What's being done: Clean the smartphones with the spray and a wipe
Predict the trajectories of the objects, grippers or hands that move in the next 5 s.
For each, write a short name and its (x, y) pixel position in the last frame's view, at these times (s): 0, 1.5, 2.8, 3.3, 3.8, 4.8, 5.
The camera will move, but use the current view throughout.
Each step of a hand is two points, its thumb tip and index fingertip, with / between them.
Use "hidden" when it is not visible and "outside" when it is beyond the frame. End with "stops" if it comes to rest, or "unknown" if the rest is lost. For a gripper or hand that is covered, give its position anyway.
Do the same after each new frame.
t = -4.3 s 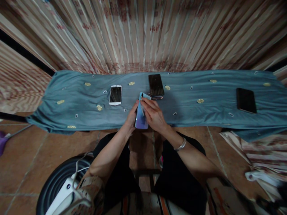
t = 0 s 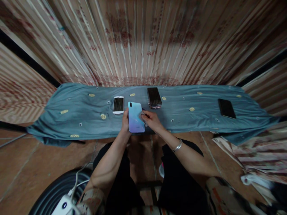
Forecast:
blue-purple gradient smartphone: (136, 117) (139, 118) (143, 122) (144, 123) (139, 119) (135, 115) (134, 115)
small white wipe: (142, 115) (146, 117) (141, 111) (142, 108) (136, 116) (134, 131) (136, 129)
left hand: (129, 107)/(134, 109) (135, 107)/(138, 109) (140, 111)/(142, 111) (140, 112)/(143, 111) (134, 111)/(137, 112) (127, 107)/(138, 106) (126, 106)/(137, 106)
right hand: (140, 116)/(138, 118) (147, 118)/(144, 111) (143, 116)/(136, 112) (143, 111)/(138, 108) (137, 119)/(132, 116) (136, 132)/(130, 130) (138, 131)/(132, 130)

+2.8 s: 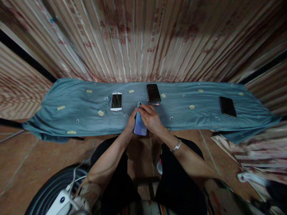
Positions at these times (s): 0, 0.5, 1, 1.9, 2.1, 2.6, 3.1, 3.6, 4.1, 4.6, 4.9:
blue-purple gradient smartphone: (141, 119) (142, 121) (138, 117) (133, 112) (132, 112) (137, 115) (141, 119) (141, 119) (143, 120) (142, 119) (141, 118)
small white wipe: (139, 108) (140, 105) (133, 114) (131, 128) (134, 127) (135, 119) (138, 109) (141, 107) (143, 106) stops
left hand: (138, 108)/(140, 108) (139, 109)/(141, 108) (132, 108)/(135, 109) (125, 104)/(137, 103) (124, 103)/(136, 103) (131, 106)/(139, 104) (135, 108)/(138, 108) (136, 107)/(139, 109) (138, 109)/(142, 110) (138, 107)/(141, 109) (135, 106)/(139, 108)
right hand: (141, 113)/(134, 109) (142, 108)/(136, 105) (135, 116)/(129, 113) (134, 129)/(128, 128) (136, 128)/(130, 127) (137, 120)/(130, 119) (139, 113)/(134, 111) (141, 111)/(137, 111) (144, 107)/(140, 107) stops

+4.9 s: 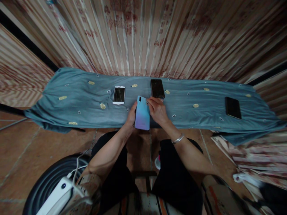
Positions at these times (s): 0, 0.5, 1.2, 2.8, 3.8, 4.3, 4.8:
blue-purple gradient smartphone: (143, 113) (139, 111) (134, 107) (140, 110) (146, 115) (143, 112) (140, 109)
small white wipe: (148, 101) (144, 105) (139, 115) (139, 111) (147, 101) (141, 107) (134, 118)
right hand: (149, 103)/(144, 102) (146, 108)/(140, 106) (142, 117)/(135, 115) (142, 112)/(135, 110) (149, 102)/(144, 101) (143, 110)/(138, 108) (135, 120)/(129, 118)

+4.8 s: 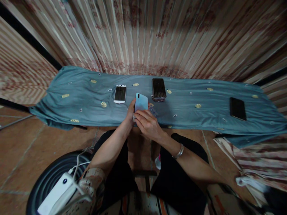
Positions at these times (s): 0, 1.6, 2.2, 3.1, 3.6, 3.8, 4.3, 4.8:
blue-purple gradient smartphone: (141, 108) (140, 105) (143, 101) (139, 102) (145, 108) (148, 110) (149, 112) (150, 115)
small white wipe: (134, 117) (143, 107) (150, 106) (151, 107) (155, 101) (158, 99) (157, 100) (153, 99)
left hand: (136, 98)/(141, 99) (139, 94)/(139, 98) (136, 92)/(132, 92) (132, 96)/(141, 95) (140, 100)/(147, 100) (143, 101)/(149, 101) (142, 101)/(153, 100) (147, 101)/(154, 100)
right hand: (135, 119)/(129, 116) (137, 112)/(138, 106) (146, 109)/(144, 104) (150, 104)/(147, 102) (155, 102)/(152, 98) (158, 100)/(155, 97) (159, 101)/(155, 99) (156, 100)/(150, 97)

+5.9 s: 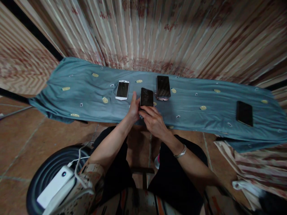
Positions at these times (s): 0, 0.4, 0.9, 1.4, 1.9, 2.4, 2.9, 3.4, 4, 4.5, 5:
blue-purple gradient smartphone: (147, 103) (144, 102) (143, 101) (149, 106) (152, 111) (154, 115) (153, 114) (151, 111) (149, 106) stops
small white wipe: (141, 115) (141, 119) (149, 116) (153, 109) (160, 103) (159, 100) (154, 101) (149, 106) (144, 114) (140, 121) (147, 113)
left hand: (135, 93)/(147, 90) (131, 90)/(146, 89) (129, 90)/(146, 88) (136, 94)/(153, 96) (144, 97)/(158, 102) (147, 98)/(160, 103) (147, 99)/(160, 102) (143, 98)/(157, 99) (137, 94)/(152, 93) stops
right hand: (145, 115)/(136, 113) (145, 118)/(136, 118) (153, 116)/(145, 116) (157, 110)/(150, 108) (163, 103)/(156, 100) (162, 99)/(156, 96) (157, 102)/(149, 98) (152, 107)/(143, 103) (146, 115)/(138, 112) (142, 120)/(135, 118) (149, 113)/(143, 111)

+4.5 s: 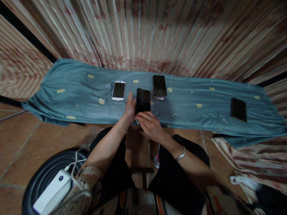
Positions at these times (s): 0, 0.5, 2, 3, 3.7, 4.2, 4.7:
blue-purple gradient smartphone: (143, 105) (144, 105) (151, 114) (147, 107) (141, 100) (139, 98) (143, 100)
small white wipe: (137, 121) (144, 113) (150, 99) (153, 98) (146, 106) (139, 113) (138, 109)
left hand: (131, 93)/(146, 91) (132, 93)/(147, 93) (145, 97)/(156, 100) (137, 93)/(151, 95) (127, 88)/(143, 86) (124, 87)/(141, 86) (133, 91)/(143, 88)
right hand: (139, 120)/(132, 118) (146, 113)/(139, 111) (152, 99)/(147, 97) (155, 98)/(151, 96) (148, 107)/(142, 103) (141, 113)/(134, 109) (140, 109)/(133, 106)

